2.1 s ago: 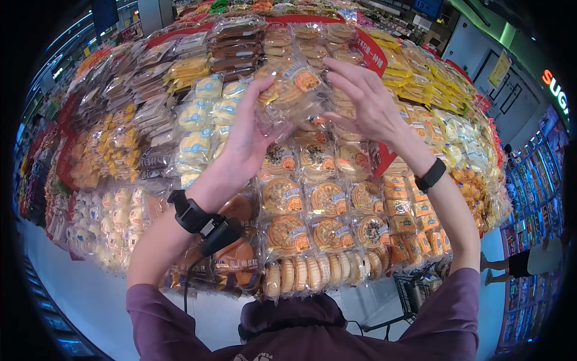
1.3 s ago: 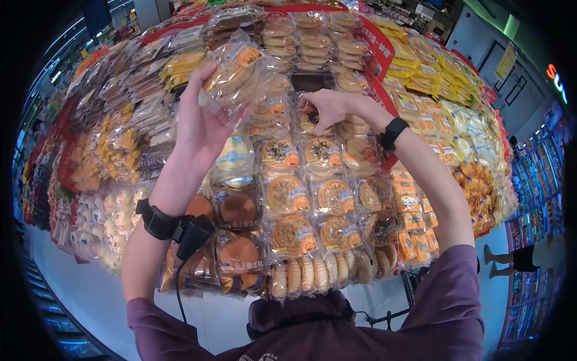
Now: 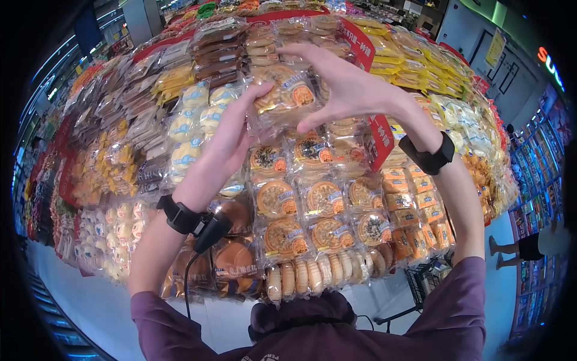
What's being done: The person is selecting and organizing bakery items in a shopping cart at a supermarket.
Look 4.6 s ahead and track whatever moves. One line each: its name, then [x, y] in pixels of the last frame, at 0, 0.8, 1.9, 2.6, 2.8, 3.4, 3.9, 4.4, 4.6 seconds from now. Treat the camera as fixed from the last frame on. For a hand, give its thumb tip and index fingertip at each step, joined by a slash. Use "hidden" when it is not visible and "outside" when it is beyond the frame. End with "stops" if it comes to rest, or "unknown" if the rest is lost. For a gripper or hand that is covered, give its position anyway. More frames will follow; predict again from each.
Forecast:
stack of wrapped round pastries: [284, 97] [280, 109] [290, 98] [296, 105] stops
single wrapped pastry with orange label: hidden hidden [272, 162] [272, 152] [274, 155] [292, 81] [296, 90] stops
left hand: [263, 87]/[273, 88] [243, 102]/[278, 108] [267, 158]/[271, 160] [259, 142]/[273, 143] [261, 143]/[275, 144] [264, 154]/[276, 148] [258, 171]/[273, 169] [260, 182]/[273, 178] [245, 185]/[257, 180]
right hand: [302, 121]/[286, 51] [282, 138]/[276, 77] [301, 114]/[290, 88] [283, 181]/[255, 129] [288, 181]/[267, 132] [299, 94]/[286, 72] [316, 105]/[318, 90] [318, 181]/[297, 139] [316, 171]/[295, 128]

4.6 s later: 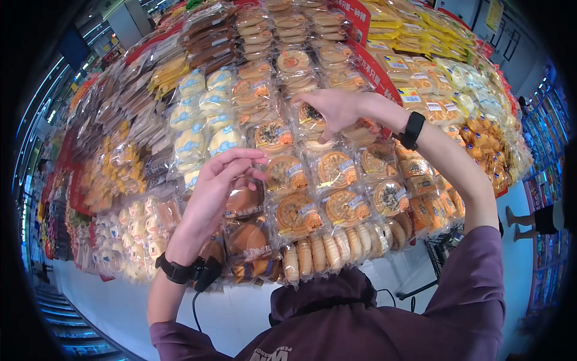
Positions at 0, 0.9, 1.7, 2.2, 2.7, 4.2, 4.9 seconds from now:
wire shopping cart: [442, 253] [442, 253] [442, 253] [442, 253] [442, 253] [480, 263] [479, 262]
left hand: [248, 161]/[260, 155] [237, 154]/[248, 149] [274, 148]/[281, 130] [275, 194]/[280, 177] [357, 280]/[364, 264] unknown
right hand: [324, 141]/[297, 100] [268, 160]/[256, 124] [323, 142]/[306, 112] [366, 129]/[359, 119] [373, 253]/[361, 236] [448, 285]/[455, 273] [453, 288]/[456, 276]

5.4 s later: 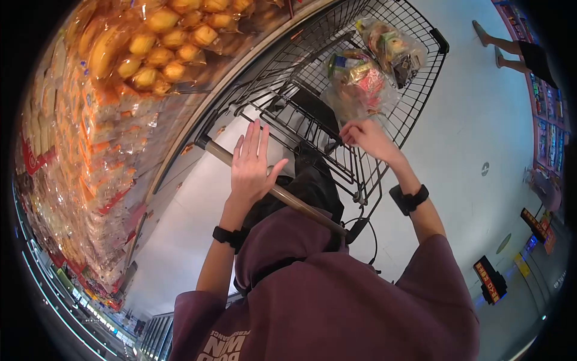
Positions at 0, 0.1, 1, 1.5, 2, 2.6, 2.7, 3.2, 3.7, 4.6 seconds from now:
pale round cake in blue-label wrapper: hidden hidden hidden hidden hidden hidden hidden [360, 124] [131, 223] [62, 260]
left hand: [284, 160]/[264, 125] [284, 155]/[262, 120] [354, 111]/[342, 101] [340, 102]/[335, 99] [340, 118]/[336, 118] [335, 116]/[335, 115] [330, 112]/[330, 111] [302, 92]/[297, 104] [147, 251]/[139, 223] [66, 267]/[62, 256]
right hand: [350, 131]/[343, 134] [352, 127]/[354, 127] [352, 118]/[350, 118] [338, 112]/[334, 110] [336, 100]/[337, 92] [327, 100]/[328, 98] [328, 100]/[330, 98] [363, 129]/[358, 109] [133, 233]/[130, 201] [60, 260]/[54, 250]

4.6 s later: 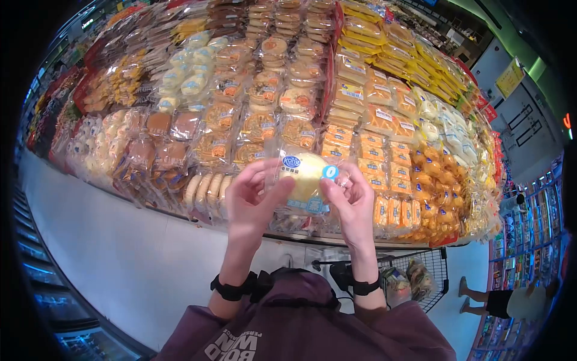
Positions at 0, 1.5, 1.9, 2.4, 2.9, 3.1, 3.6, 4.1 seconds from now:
pale round cake in blue-label wrapper: [305, 178] [293, 156] [320, 168] [342, 179] [320, 176] [315, 178] [233, 154] [179, 137]
wire shopping cart: [401, 282] [401, 282] [401, 282] [401, 282] [403, 283] [404, 276] [391, 279] [365, 284]
left hand: [292, 183]/[279, 160] [301, 172]/[293, 148] [333, 185]/[322, 167] [347, 185]/[342, 170] [323, 180]/[318, 165] [316, 184]/[310, 166] [218, 154]/[223, 138] [163, 136]/[173, 125]
right hand: [324, 184]/[330, 170] [324, 147]/[331, 135] [350, 168]/[353, 159] [382, 185]/[382, 182] [368, 293]/[381, 292] [358, 285]/[367, 287] [359, 283]/[360, 283] [321, 282]/[334, 279]

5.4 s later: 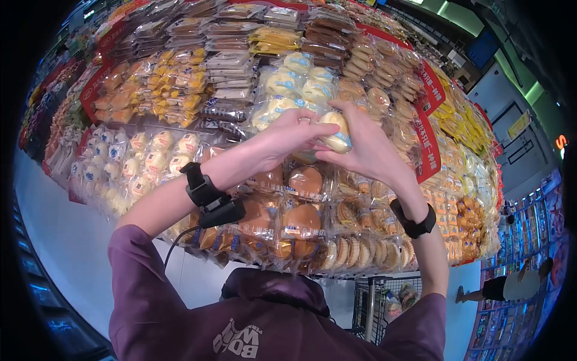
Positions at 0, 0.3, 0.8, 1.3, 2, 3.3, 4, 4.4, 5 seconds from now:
pale round cake in blue-label wrapper: [334, 132] [346, 123] [320, 121] [311, 122] [318, 120] stops
left hand: [337, 126]/[326, 125] [273, 85]/[259, 88] [279, 106]/[266, 102] [259, 110]/[247, 94] [291, 139]/[287, 87] [290, 48]/[290, 55] [293, 50]/[293, 62] [292, 55]/[274, 50] [286, 69]/[265, 64]
right hand: [325, 154]/[335, 104] [341, 138]/[340, 101] [319, 133]/[313, 107] [297, 128]/[302, 99] [296, 117]/[304, 92] [298, 69]/[292, 53] [296, 68]/[307, 54] [290, 73]/[297, 57] [297, 73]/[304, 60]

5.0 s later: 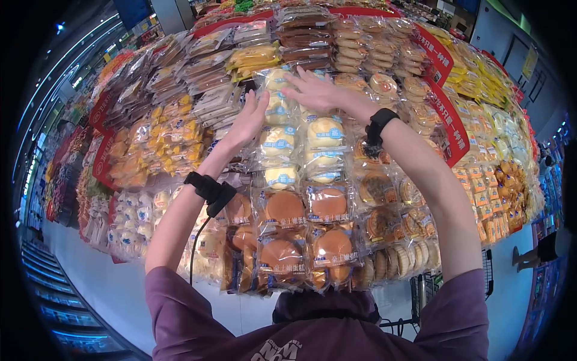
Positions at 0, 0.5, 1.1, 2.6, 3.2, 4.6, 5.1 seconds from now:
wire shopping cart: [430, 293] [430, 293] [430, 293] [430, 293] [430, 293] [463, 304] [441, 315]
left hand: [268, 95]/[249, 92] [295, 152]/[258, 115] [289, 170]/[273, 106] [298, 176]/[286, 108] [321, 307]/[349, 295] [413, 327]/[424, 316] [388, 332]/[408, 323]
right hand: [283, 93]/[287, 73] [270, 91]/[265, 75] [284, 91]/[292, 68] [320, 166]/[299, 127] [435, 254]/[440, 235] [414, 325]/[416, 320] [397, 329]/[403, 325]

